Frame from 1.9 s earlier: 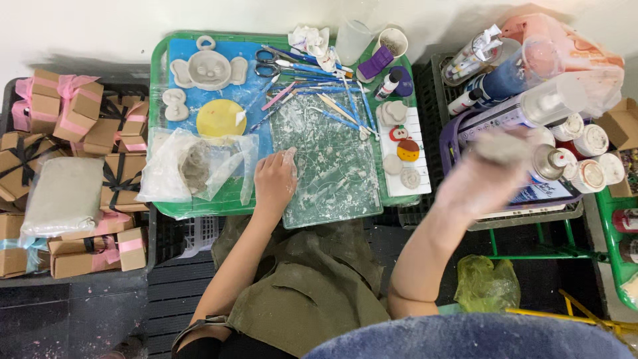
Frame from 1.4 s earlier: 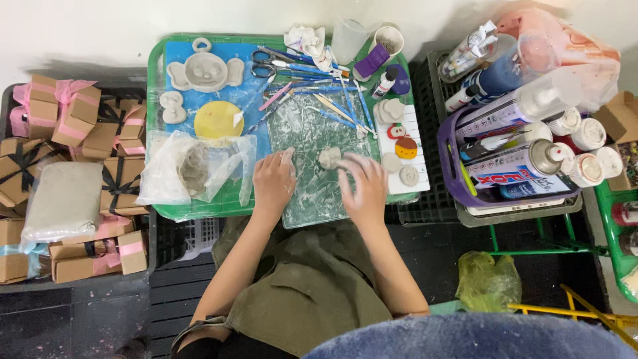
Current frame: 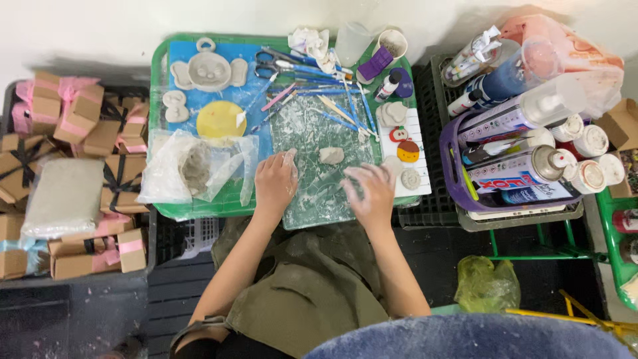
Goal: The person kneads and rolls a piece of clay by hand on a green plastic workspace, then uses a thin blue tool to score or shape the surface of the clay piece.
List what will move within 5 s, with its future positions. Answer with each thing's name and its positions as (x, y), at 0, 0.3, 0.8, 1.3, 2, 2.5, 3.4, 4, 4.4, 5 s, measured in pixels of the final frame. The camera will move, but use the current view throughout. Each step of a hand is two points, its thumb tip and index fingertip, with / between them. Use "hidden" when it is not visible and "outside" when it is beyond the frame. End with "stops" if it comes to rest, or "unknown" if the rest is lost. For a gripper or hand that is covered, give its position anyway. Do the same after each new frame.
small lump of gray clay: (331, 156) (329, 157) (469, 139) (327, 162) (421, 136) (326, 151) (310, 170) (318, 170) (324, 170) (496, 169)
right hand: (339, 181)/(343, 170) (321, 163)/(331, 144) (488, 149)/(487, 129) (346, 185)/(348, 175) (440, 139)/(429, 129) (341, 181)/(342, 165) (307, 181)/(313, 173) (386, 185)/(410, 172) (318, 175)/(323, 149) (514, 175)/(516, 152)

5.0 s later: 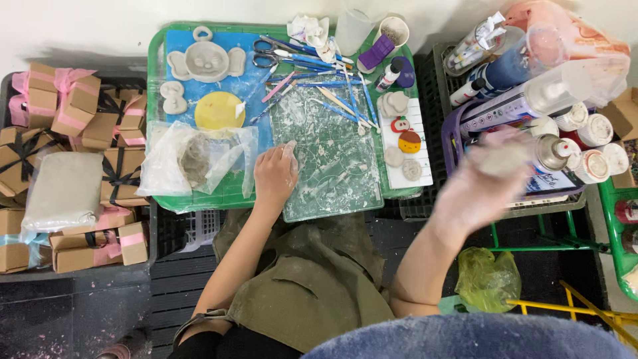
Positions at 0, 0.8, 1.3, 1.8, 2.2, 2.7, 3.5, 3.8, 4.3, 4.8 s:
small lump of gray clay: (500, 160) (325, 166) (506, 167) (321, 138) (319, 137) (406, 118) (343, 150) (345, 145) (416, 172) (366, 175)
right hand: (520, 166)/(521, 142) (319, 178)/(324, 155) (522, 177)/(517, 155) (323, 173)/(330, 164) (311, 151)/(315, 124) (431, 120)/(414, 109) (336, 170)/(341, 146) (341, 155)/(344, 138) (403, 168)/(416, 158) (373, 165)/(357, 161)

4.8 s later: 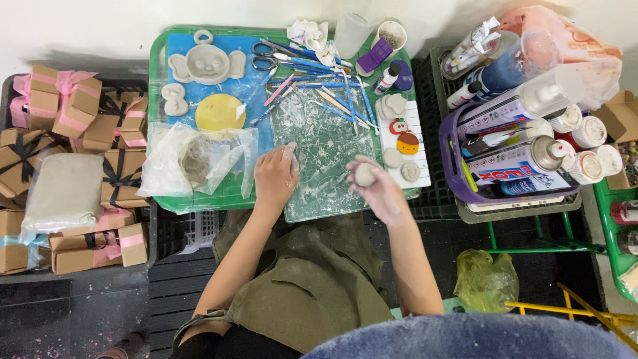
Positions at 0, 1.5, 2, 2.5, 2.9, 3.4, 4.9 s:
small lump of gray clay: (365, 176) (457, 152) (333, 156) (334, 155) (332, 153) (455, 142) (379, 149)
right hand: (371, 165)/(355, 161) (481, 154)/(469, 144) (345, 198)/(352, 179) (332, 165)/(337, 145) (324, 162)/(329, 144) (460, 145)/(462, 120) (386, 146)/(386, 132)

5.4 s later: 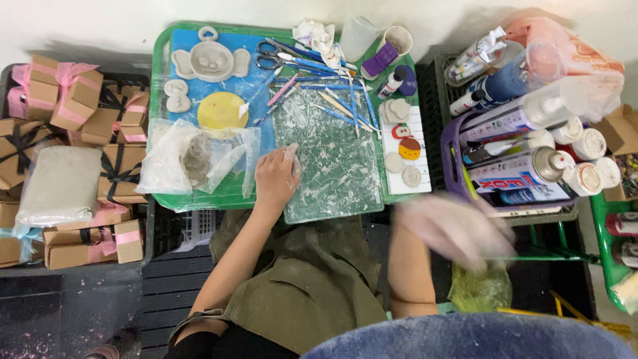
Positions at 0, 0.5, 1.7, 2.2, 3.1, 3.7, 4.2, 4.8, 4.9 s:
small lump of gray clay: (357, 151) (332, 150) hidden (336, 156) (357, 188) (346, 159) (344, 161) (372, 174) (371, 180)
left hand: (295, 161)/(295, 146) (296, 161)/(296, 146) (295, 162)/(295, 146) (296, 160)/(296, 145) (296, 161)/(296, 145) (294, 161)/(295, 147) (296, 162)/(295, 147) (303, 165)/(301, 146) (310, 170)/(309, 150)
right hand: (370, 163)/(377, 153) (325, 163)/(333, 133) (395, 184)/(385, 184) (331, 165)/(339, 135) (349, 191)/(358, 175) (360, 186)/(354, 180) (335, 169)/(344, 151) (395, 157)/(379, 164) (397, 156)/(381, 180)

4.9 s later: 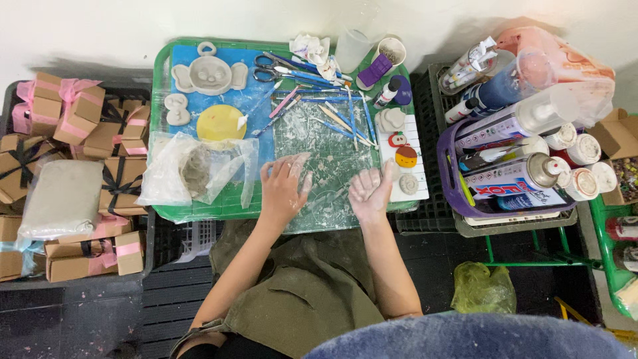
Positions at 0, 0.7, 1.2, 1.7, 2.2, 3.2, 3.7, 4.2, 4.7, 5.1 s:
small lump of gray clay: (368, 183) (310, 185) (359, 171) (334, 144) (332, 146) (329, 151) (373, 143) (335, 150) (331, 149) (346, 147)
left hand: (307, 175)/(305, 155) (309, 168)/(314, 192) (308, 177)/(317, 165) (292, 171)/(298, 161) (295, 171)/(298, 160) (305, 172)/(296, 154) (301, 170)/(297, 153) (302, 169)/(298, 154) stops
right hand: (393, 159)/(378, 184) (361, 189)/(342, 185) (357, 165)/(355, 160) (328, 136)/(331, 136) (324, 138)/(323, 124) (321, 163)/(328, 142) (377, 142)/(380, 125) (334, 157)/(335, 140) (331, 151)/(331, 138) (340, 154)/(341, 135)

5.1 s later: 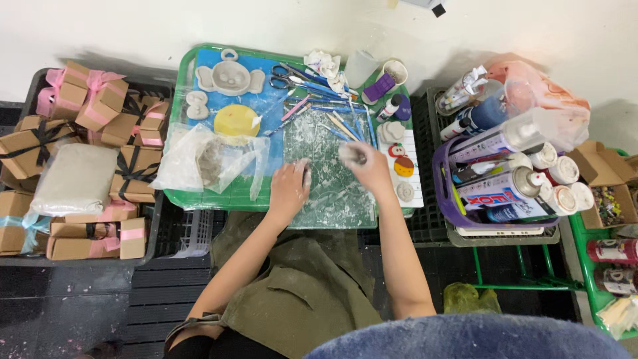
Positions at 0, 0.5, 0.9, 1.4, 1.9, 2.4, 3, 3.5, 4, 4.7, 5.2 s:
small lump of gray clay: (352, 155) (339, 176) (342, 152) (334, 165) (333, 166) (343, 158) (364, 168) (302, 163) (304, 157) (306, 148) (304, 154)
left hand: (308, 174)/(307, 161) (313, 170)/(312, 158) (316, 169)/(316, 152) (314, 176)/(308, 145) (318, 179)/(312, 148) (314, 179)/(306, 143) (310, 159)/(313, 145) (299, 144)/(305, 151) (349, 178)/(353, 155) (301, 135)/(309, 140) (315, 150)/(316, 153)
right hand: (346, 161)/(348, 144) (335, 180)/(342, 173) (342, 161)/(341, 145) (336, 171)/(330, 156) (334, 173)/(329, 158) (348, 157)/(343, 150) (384, 147)/(373, 174) (361, 151)/(337, 151) (355, 155)/(332, 152) (363, 154)/(347, 141) (395, 162)/(400, 149)

